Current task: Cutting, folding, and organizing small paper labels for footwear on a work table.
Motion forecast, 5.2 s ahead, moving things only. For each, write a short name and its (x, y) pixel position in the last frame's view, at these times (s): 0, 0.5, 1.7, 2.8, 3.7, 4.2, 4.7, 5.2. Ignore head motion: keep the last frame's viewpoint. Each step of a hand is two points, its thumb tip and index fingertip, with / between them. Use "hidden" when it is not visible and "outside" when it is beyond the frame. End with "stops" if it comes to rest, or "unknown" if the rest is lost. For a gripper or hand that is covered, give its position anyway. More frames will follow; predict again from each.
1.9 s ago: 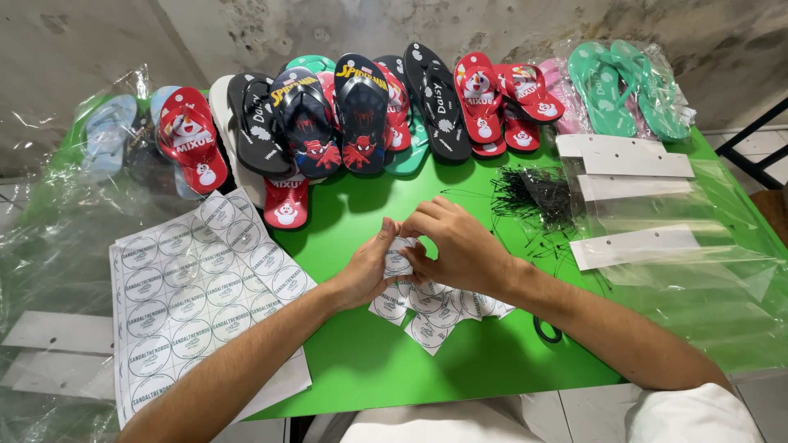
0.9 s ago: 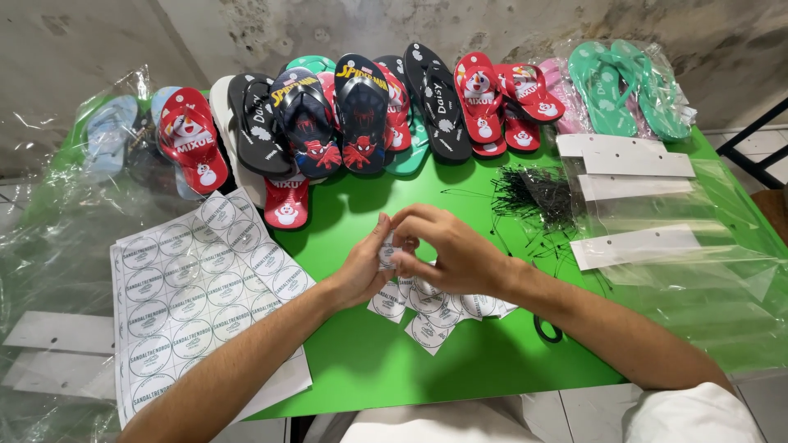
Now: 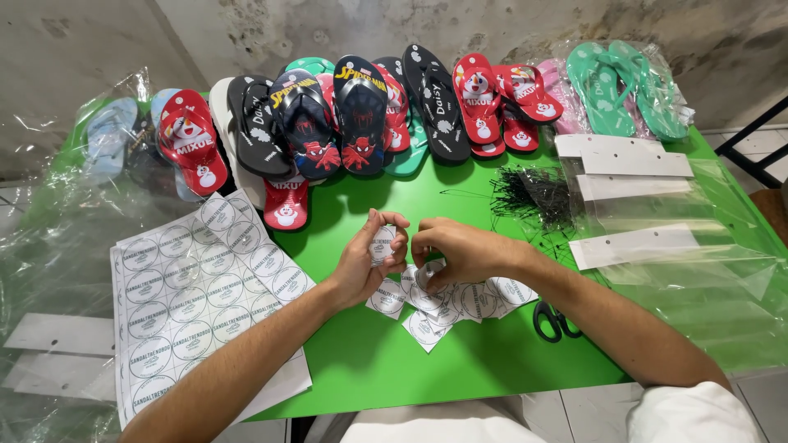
stack of small paper labels: (382, 244) (387, 245) (393, 258) (361, 236) (387, 252) (398, 263) (396, 265) (388, 244)
small white paper label: (430, 276) (435, 258) hidden hidden hidden hidden hidden hidden
small white paper label: (387, 299) (387, 299) (387, 299) (379, 311) (389, 258) hidden hidden hidden
left hand: (373, 208)/(405, 221) (373, 210)/(407, 226) (382, 218)/(419, 235) (338, 203)/(381, 207) (384, 216)/(418, 227) (389, 224)/(429, 243) (382, 214)/(418, 244) (376, 210)/(409, 214)
right hand: (433, 295)/(425, 266) (425, 246)/(421, 240) (391, 278)/(398, 256) (390, 323)/(379, 294) (401, 250)/(394, 248) (396, 259)/(400, 235) (398, 286)/(401, 258) (408, 229)/(410, 226)

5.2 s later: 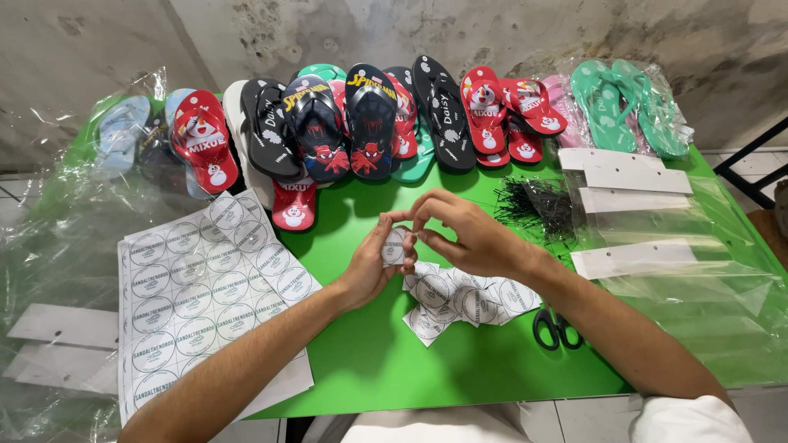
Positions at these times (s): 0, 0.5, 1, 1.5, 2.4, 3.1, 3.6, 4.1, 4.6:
stack of small paper labels: (394, 247) (387, 243) (391, 246) (404, 267) (400, 259) (391, 242) stops
small white paper label: (430, 289) (430, 282) (414, 276) (407, 266) hidden hidden hidden hidden hidden
left hand: (384, 213)/(416, 218) (377, 210)/(410, 218) (381, 213)/(415, 228) (410, 225)/(441, 250) (397, 219)/(424, 246) (379, 204)/(407, 219) (377, 203)/(399, 227) stops
right hand: (416, 233)/(418, 229) (437, 297)/(428, 271) (419, 269)/(427, 262) (407, 253)/(417, 240) (400, 271)/(407, 251) (408, 243)/(414, 236) (435, 313)/(426, 292) (434, 309)/(426, 286) (427, 294)/(423, 275)

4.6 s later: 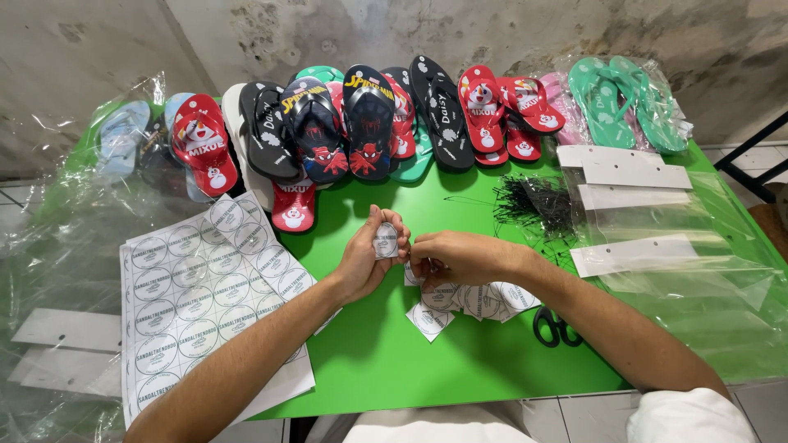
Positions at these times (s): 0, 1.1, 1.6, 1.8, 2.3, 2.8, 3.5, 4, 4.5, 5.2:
stack of small paper labels: (385, 241) (401, 253) (402, 261) (399, 256) (395, 246) (381, 236) (384, 238) (401, 256) (402, 256) (385, 239)
small white paper label: (438, 293) (410, 251) hidden hidden hidden hidden hidden hidden hidden hidden
small white paper label: (411, 274) (411, 274) (411, 274) (411, 274) (411, 274) (423, 266) (420, 267) (404, 258) hidden hidden
left hand: (373, 204)/(400, 226) (396, 217)/(417, 239) (403, 223)/(424, 247) (392, 219)/(411, 241) (380, 210)/(411, 218) (360, 202)/(394, 216) (367, 203)/(399, 217) (390, 220)/(424, 242) (391, 218)/(424, 226) (367, 206)/(401, 207)
right hand: (425, 293)/(422, 274) (415, 240)/(420, 232) (409, 247)/(414, 242) (403, 259)/(409, 243) (397, 253)/(410, 245) (419, 288)/(419, 247) (416, 265)/(416, 243) (400, 245)/(408, 240) (399, 269)/(402, 251) (420, 343)/(411, 301)

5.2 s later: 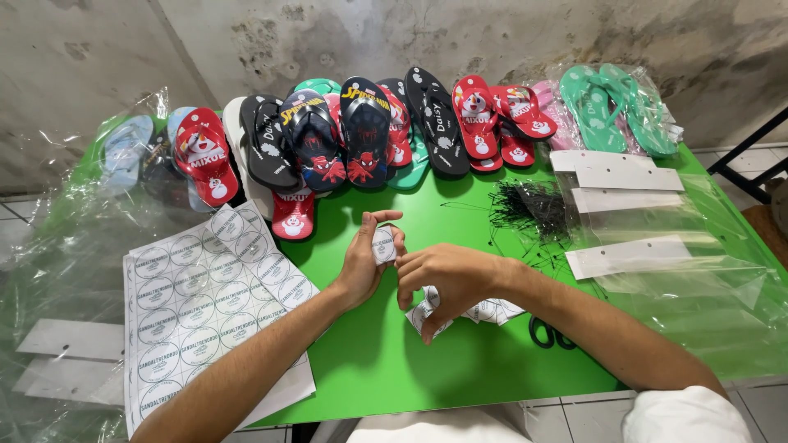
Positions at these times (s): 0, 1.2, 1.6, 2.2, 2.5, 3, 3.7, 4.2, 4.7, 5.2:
stack of small paper labels: (383, 245) (384, 245) (387, 247) (391, 250) (396, 258) (403, 260) (401, 259) (394, 251) stops
small white paper label: (426, 317) (435, 321) (418, 315) (403, 268) (399, 259) hidden hidden hidden hidden hidden
left hand: (365, 213)/(398, 214) (367, 212)/(400, 216) (371, 213)/(405, 219) (382, 217)/(411, 226) (390, 223)/(420, 235) (399, 226)/(418, 244) (391, 222)/(412, 237) (394, 221)/(407, 221) stops
right hand: (419, 345)/(409, 305) (426, 337)/(412, 315) (410, 334)/(409, 317) (406, 265)/(410, 255) (406, 257)/(406, 253) (406, 252)/(407, 238) (398, 275)/(405, 257) (421, 284)/(424, 241) (444, 294)/(437, 273) (443, 297)/(432, 265)

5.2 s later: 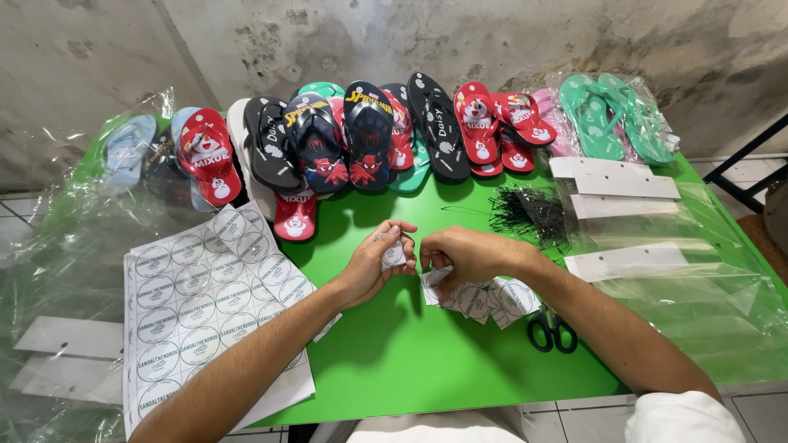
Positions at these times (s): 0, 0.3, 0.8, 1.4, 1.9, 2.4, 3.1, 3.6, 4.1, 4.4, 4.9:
stack of small paper labels: (394, 253) (391, 253) (401, 263) (403, 261) (393, 252) (395, 257) (394, 257) (393, 257) (400, 263) (405, 269) (401, 260)
small white paper label: (436, 284) (431, 274) (409, 259) hidden hidden hidden hidden hidden hidden hidden hidden
small white paper label: hidden hidden hidden hidden (434, 281) (433, 271) (435, 276) (431, 235) (410, 258) (409, 265) hidden
left hand: (397, 228)/(413, 229) (396, 228)/(412, 228) (404, 228)/(429, 243) (394, 229)/(429, 243) (380, 218)/(408, 236) (385, 218)/(405, 246) (394, 222)/(408, 246) (393, 222)/(410, 244) (397, 225)/(423, 246) (399, 229)/(438, 255) (384, 220)/(419, 248)
right hand: (443, 301)/(433, 269) (424, 281)/(430, 263) (407, 257)/(414, 246) (395, 262)/(401, 246) (427, 266)/(424, 256) (426, 279)/(425, 262) (426, 274)/(426, 257) (422, 223)/(423, 213) (402, 253)/(410, 231) (400, 262)/(408, 243) (398, 269)/(406, 248)

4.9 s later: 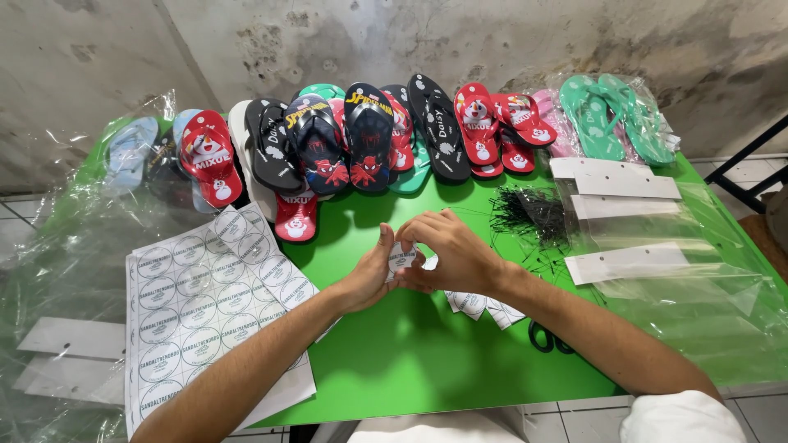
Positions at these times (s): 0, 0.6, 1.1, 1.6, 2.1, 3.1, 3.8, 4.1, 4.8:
stack of small paper labels: (401, 260) (401, 264) (383, 248) (385, 248) (386, 249) (400, 267) (398, 261) (400, 263) (393, 257)
small white paper label: (436, 269) (436, 269) (436, 269) (436, 261) (428, 241) (403, 264) hidden hidden hidden
left hand: (384, 220)/(419, 248) (386, 219)/(407, 250) (361, 212)/(397, 220) (366, 213)/(402, 224) (367, 214)/(403, 225) (388, 227)/(420, 248) (381, 220)/(414, 245) (391, 222)/(420, 241) (380, 218)/(414, 230)
right hand: (398, 268)/(406, 247) (398, 281)/(403, 254) (426, 258)/(420, 248) (428, 283)/(427, 257) (422, 221)/(424, 216) (398, 255)/(400, 243) (400, 278)/(404, 260) (396, 279)/(405, 261) (437, 266)/(433, 266)

